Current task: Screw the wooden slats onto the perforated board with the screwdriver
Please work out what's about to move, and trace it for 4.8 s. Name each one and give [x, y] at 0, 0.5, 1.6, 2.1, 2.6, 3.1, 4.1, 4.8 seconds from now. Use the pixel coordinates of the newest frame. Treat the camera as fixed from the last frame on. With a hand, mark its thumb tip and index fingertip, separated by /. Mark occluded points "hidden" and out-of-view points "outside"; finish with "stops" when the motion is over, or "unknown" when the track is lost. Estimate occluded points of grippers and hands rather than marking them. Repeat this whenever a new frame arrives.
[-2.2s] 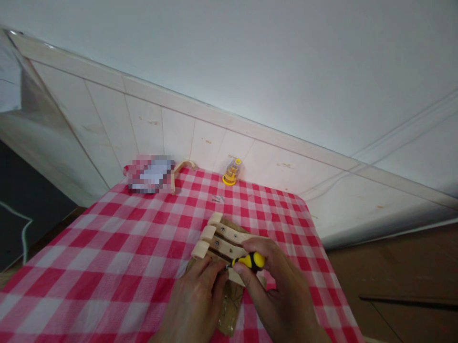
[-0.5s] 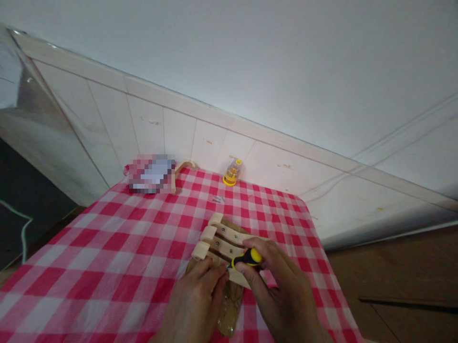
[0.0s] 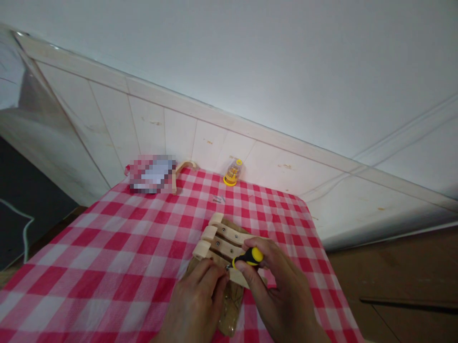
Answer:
left hand: [222, 273]/[229, 275] [221, 267]/[231, 265] [223, 267]/[230, 265] [222, 269]/[230, 269] [222, 268]/[231, 266] [222, 268]/[231, 267] stops
right hand: [248, 260]/[245, 244] [247, 262]/[240, 246] [252, 264]/[245, 244] [245, 263]/[244, 248] [254, 268]/[244, 239] [254, 271]/[242, 248] [246, 264]/[247, 255] [253, 272]/[241, 252]

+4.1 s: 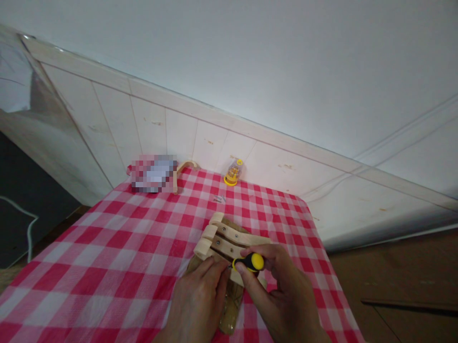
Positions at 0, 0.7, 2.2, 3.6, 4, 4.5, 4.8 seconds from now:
right hand: [246, 262]/[247, 253] [252, 270]/[241, 250] [248, 258]/[252, 250] [253, 271]/[241, 248] [251, 270]/[241, 248] [248, 264]/[246, 251] [248, 262]/[247, 250]

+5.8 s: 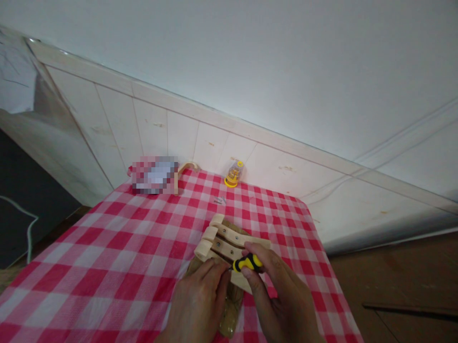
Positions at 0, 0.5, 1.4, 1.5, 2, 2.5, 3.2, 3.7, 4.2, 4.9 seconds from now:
yellow and black screwdriver: [246, 263] [249, 261] [253, 276] [255, 281] [248, 301] [259, 299] [268, 304] [271, 302] [273, 302] [290, 297]
right hand: [255, 268]/[245, 247] [250, 261]/[250, 248] [251, 264]/[248, 237] [250, 265]/[246, 239] [244, 271]/[235, 244] [257, 269]/[255, 249] [255, 269]/[261, 252] [260, 270]/[266, 257] [259, 269]/[264, 251] [272, 258]/[284, 244]

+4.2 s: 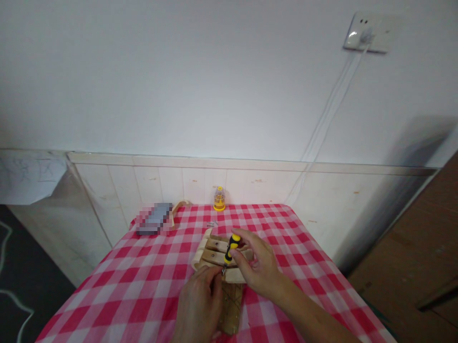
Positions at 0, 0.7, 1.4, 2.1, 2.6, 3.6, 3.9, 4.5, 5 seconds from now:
yellow and black screwdriver: [232, 249] [240, 241] [249, 217] [237, 223] [236, 224] [234, 219] stops
small metal screw: hidden hidden hidden hidden hidden [221, 212] [221, 215] [240, 214] [253, 214]
right hand: [235, 249]/[233, 231] [241, 236]/[246, 224] [246, 209]/[246, 208] [239, 225]/[233, 221] [238, 225]/[232, 221] [229, 212]/[224, 205] [225, 220]/[216, 219] [228, 213]/[224, 211] [256, 217]/[254, 215]

